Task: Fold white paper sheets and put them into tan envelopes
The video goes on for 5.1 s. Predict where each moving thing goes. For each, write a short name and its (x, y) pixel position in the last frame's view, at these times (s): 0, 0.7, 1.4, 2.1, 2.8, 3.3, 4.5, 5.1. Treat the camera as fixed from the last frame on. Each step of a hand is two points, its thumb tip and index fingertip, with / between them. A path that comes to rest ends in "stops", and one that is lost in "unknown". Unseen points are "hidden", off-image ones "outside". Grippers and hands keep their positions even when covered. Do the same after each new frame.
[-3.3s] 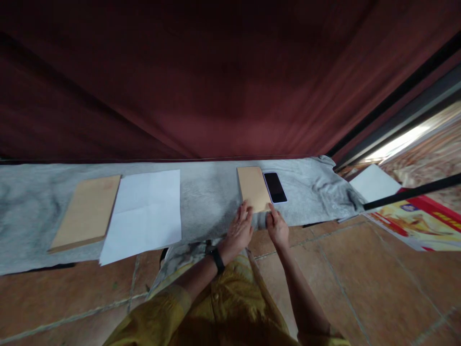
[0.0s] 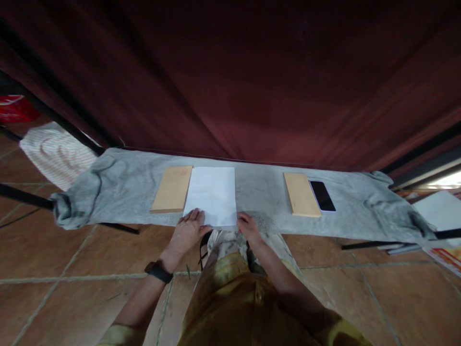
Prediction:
white paper sheet: (212, 194) (213, 192) (264, 192) (262, 197) stops
left hand: (206, 226)/(203, 214) (204, 222)/(200, 208) (236, 222)/(240, 212) (234, 221)/(239, 214) (233, 191)/(242, 186) (234, 193)/(240, 188) (266, 215)/(266, 201) (261, 209)/(262, 196)

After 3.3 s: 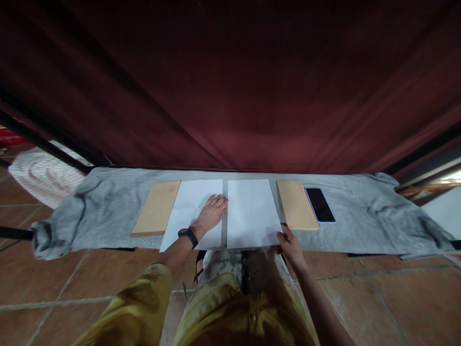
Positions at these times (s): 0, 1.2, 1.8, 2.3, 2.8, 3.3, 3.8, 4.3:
left hand: (224, 210)/(230, 202) (257, 233)/(258, 217) (253, 225)/(254, 210) (252, 224)/(244, 209) (248, 226)/(239, 210) (261, 243)/(258, 224) (245, 249)/(254, 232) (240, 248)/(253, 236)
right hand: (277, 234)/(276, 227) (276, 234)/(272, 222) (256, 221)/(256, 210) (260, 221)/(262, 209) (265, 223)/(266, 211) (260, 227)/(259, 215) (265, 237)/(262, 222) (268, 251)/(265, 231)

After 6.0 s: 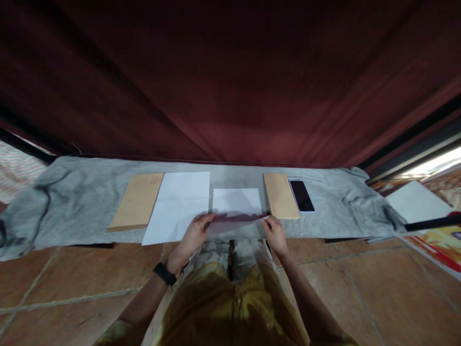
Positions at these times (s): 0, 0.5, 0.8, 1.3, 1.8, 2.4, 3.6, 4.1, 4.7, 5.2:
white paper sheet: (237, 211) (238, 204) stops
left hand: (209, 226)/(217, 215) (214, 217)/(211, 203) (214, 215)/(211, 201) (214, 215)/(212, 204) (218, 217)/(219, 207) (242, 236)/(247, 222) (231, 240)/(224, 219) (230, 242)/(219, 222) (243, 243)/(236, 220) (236, 240)/(232, 219)
right hand: (264, 221)/(260, 223) (261, 216)/(265, 209) (261, 215)/(264, 207) (260, 217)/(261, 208) (260, 218)/(259, 211) (246, 224)/(243, 215) (250, 231)/(250, 216) (258, 234)/(258, 218) (255, 234)/(255, 218) (240, 229)/(239, 216)

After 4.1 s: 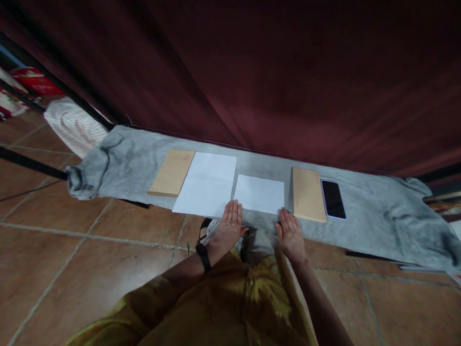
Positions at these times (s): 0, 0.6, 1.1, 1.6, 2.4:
left hand: (247, 227)/(240, 206) (260, 231)/(257, 208) (253, 227)/(252, 206) (245, 225)/(241, 205) (247, 222)/(245, 203)
right hand: (277, 227)/(280, 211) (274, 225)/(277, 210) (259, 218)/(260, 205) (272, 223)/(274, 208) (277, 225)/(279, 211)

